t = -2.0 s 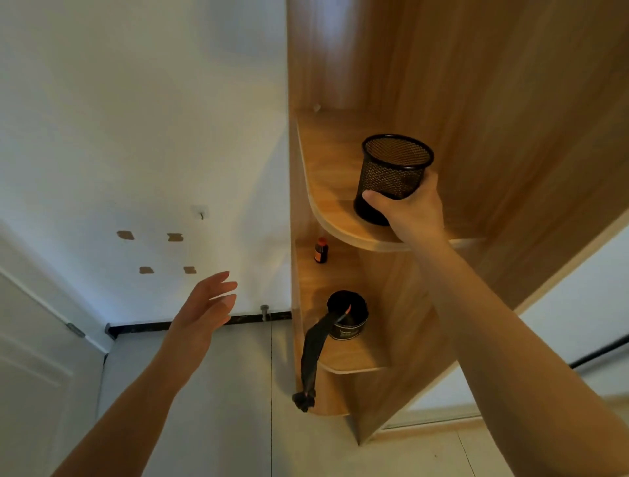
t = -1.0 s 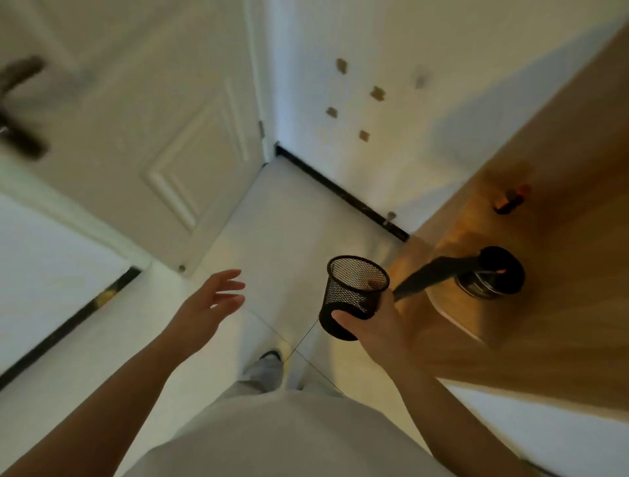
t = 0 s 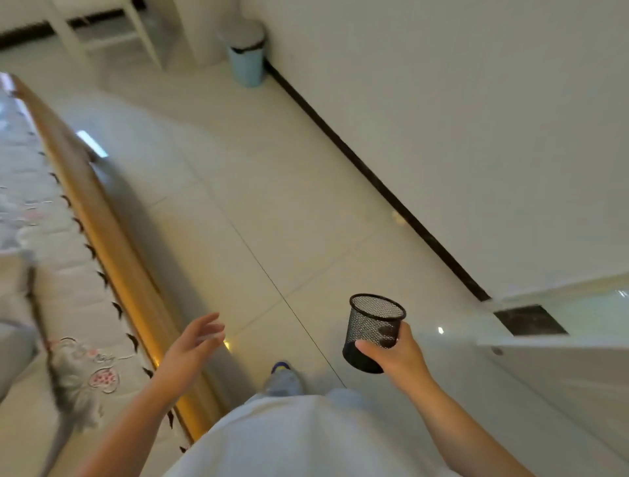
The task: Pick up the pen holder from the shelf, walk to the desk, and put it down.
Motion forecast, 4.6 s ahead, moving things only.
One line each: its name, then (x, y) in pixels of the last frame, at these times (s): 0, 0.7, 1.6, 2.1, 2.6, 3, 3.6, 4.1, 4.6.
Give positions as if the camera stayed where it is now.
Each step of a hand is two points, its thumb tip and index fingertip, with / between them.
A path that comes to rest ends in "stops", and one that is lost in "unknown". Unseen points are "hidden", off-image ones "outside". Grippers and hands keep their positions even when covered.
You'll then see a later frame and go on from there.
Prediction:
black mesh pen holder: (372, 332) (253, 131) (146, 1) outside outside outside outside outside outside
left hand: (223, 333)/(223, 313) (141, 148)/(137, 145) outside outside outside outside outside outside outside
right hand: (357, 343)/(379, 322) (241, 135)/(258, 126) (135, 3)/(152, 3) outside outside outside outside outside outside

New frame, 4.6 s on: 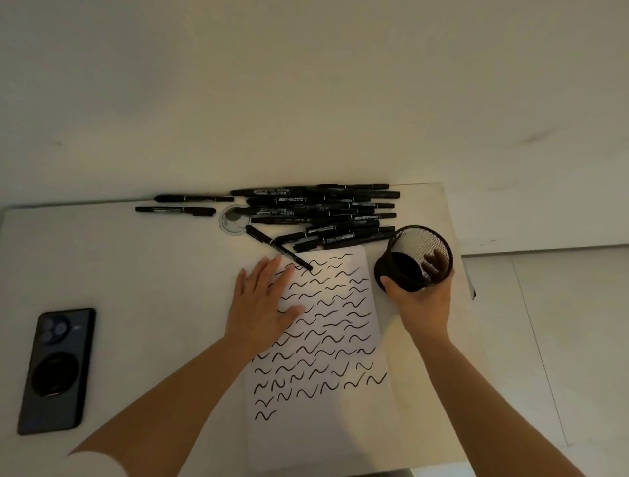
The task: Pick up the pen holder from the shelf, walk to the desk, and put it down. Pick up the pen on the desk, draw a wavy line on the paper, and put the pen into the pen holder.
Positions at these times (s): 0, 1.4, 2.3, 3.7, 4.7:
black twin-tip marker pen: (279, 248) (279, 248) (277, 244) (336, 444) (318, 408)
left hand: (302, 304)/(287, 264) (272, 344)/(271, 311) (262, 336)/(260, 308) (303, 455)/(300, 443) (270, 364)/(275, 367)
right hand: (379, 279)/(430, 249) (357, 341)/(368, 306) (295, 249)/(302, 237) (318, 411)/(301, 456) (295, 396)/(296, 410)

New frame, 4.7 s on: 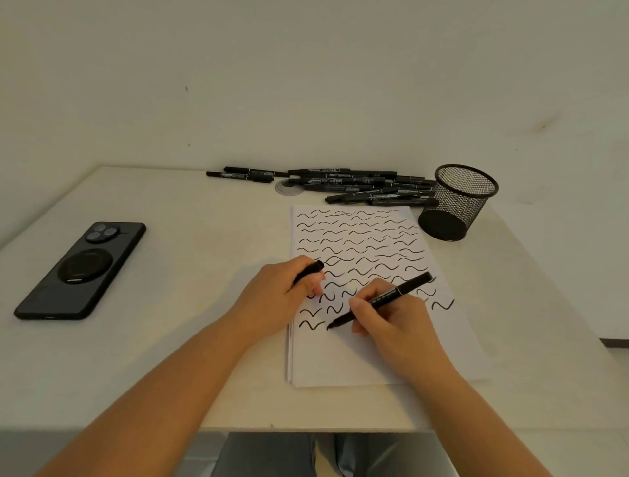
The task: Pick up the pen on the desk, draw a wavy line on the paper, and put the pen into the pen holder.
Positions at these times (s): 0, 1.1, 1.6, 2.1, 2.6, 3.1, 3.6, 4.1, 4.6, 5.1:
black twin-tip marker pen: (381, 300) (387, 244) (362, 258) (351, 262) (350, 260) (324, 254) (393, 188) (498, 150) (472, 188) (469, 176)
left hand: (319, 273)/(324, 277) (323, 279)/(322, 269) (328, 283)/(327, 279) (321, 275)/(322, 281) (319, 272)/(318, 284) (288, 244)/(295, 250) (354, 166)/(355, 178) (303, 182)/(303, 169) (305, 186)/(302, 176) (317, 180)/(314, 175)
right hand: (350, 297)/(352, 309) (380, 233)/(372, 242) (358, 248)/(356, 254) (343, 258)/(347, 264) (345, 260)/(341, 261) (346, 257)/(344, 258) (379, 199)/(381, 185) (486, 142)/(536, 91) (468, 163)/(470, 150) (460, 166)/(467, 147)

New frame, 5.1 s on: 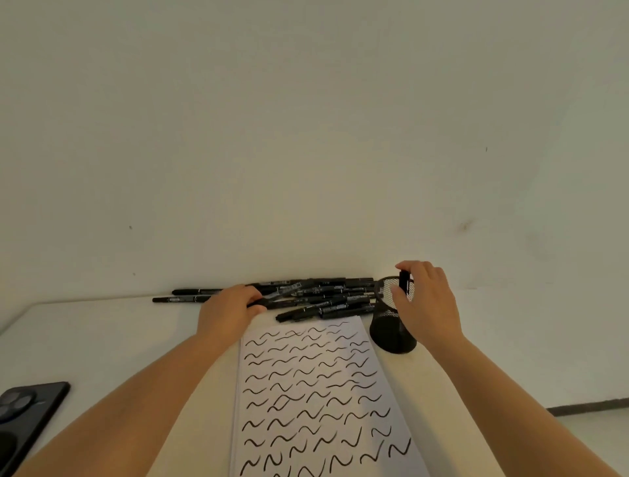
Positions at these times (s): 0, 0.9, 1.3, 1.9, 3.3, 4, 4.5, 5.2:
thick black marker pen: (283, 293) (329, 441) (339, 454) (370, 457) (337, 416) (315, 435) (314, 447) (303, 431)
left hand: (265, 301)/(263, 294) (308, 471)/(306, 456) outside (277, 451)/(284, 449) (278, 450)/(283, 450) (277, 457)/(283, 446) (273, 469)/outside (274, 447)/(282, 443)
right hand: (394, 284)/(398, 265) (330, 415)/(315, 436) (338, 421)/(320, 455) (339, 447)/(350, 467) (318, 398)/(312, 423) (296, 429)/(305, 440) (295, 445)/(300, 454) (318, 419)/(321, 412)

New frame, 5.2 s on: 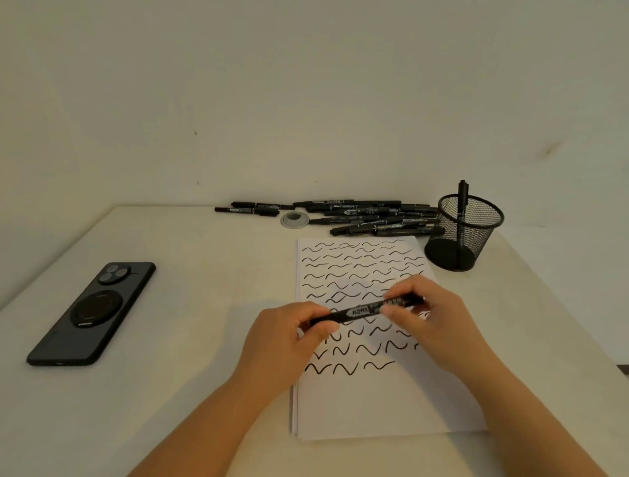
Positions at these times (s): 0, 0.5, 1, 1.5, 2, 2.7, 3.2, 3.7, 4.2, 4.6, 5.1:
thick black marker pen: (366, 310) (418, 246) (497, 197) (465, 213) (469, 219) (474, 229) stops
thick black marker pen: (349, 219) (349, 219) (349, 219) (357, 222) (367, 212) (429, 319) (454, 341) (458, 324) (444, 334) (485, 318) (435, 296)
left hand: (336, 322)/(344, 319) (391, 251)/(379, 245) (331, 217)/(336, 210) (328, 221)/(326, 216) (351, 221)/(352, 219) (384, 324)/(388, 326) (396, 356)/(411, 384) (352, 298)/(364, 314) (360, 315)/(366, 322) (363, 323)/(365, 320) (363, 321)/(367, 315)
right hand: (378, 306)/(382, 299) (408, 249)/(406, 236) (504, 190)/(537, 159) (466, 206)/(464, 193) (466, 208)/(467, 197) (415, 289)/(408, 317) (429, 327)/(442, 353) (424, 324)/(424, 323) (419, 334)/(422, 352) (454, 308)/(455, 310) (419, 282)/(414, 290)

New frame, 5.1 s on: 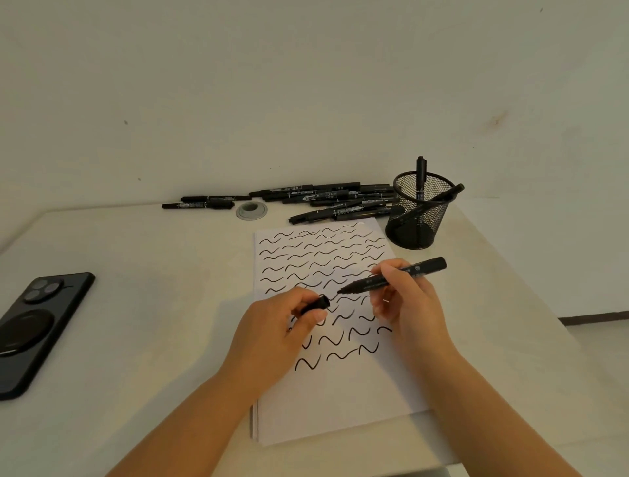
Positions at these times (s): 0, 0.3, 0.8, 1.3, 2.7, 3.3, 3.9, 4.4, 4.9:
thick black marker pen: (393, 276) (379, 279) (359, 290) (363, 294) (477, 148) (425, 180) (426, 175) (420, 198) (420, 198)
black twin-tip marker pen: (327, 213) (327, 213) (327, 213) (327, 213) (327, 213) (342, 211) (332, 207) (369, 278) (381, 315)
left hand: (323, 310)/(327, 303) (323, 309)/(327, 305) (319, 305)/(326, 311) (316, 311)/(327, 334) (319, 215)/(319, 210) (318, 216)/(313, 207) (305, 214)/(300, 211) (325, 301)/(327, 301) (347, 334)/(354, 348)
right hand: (376, 264)/(370, 274) (362, 271)/(358, 282) (347, 279)/(346, 294) (344, 293)/(343, 302) (470, 143)/(492, 125) (420, 177)/(420, 146) (427, 174)/(430, 149) (355, 271)/(342, 272) (360, 310)/(345, 322)

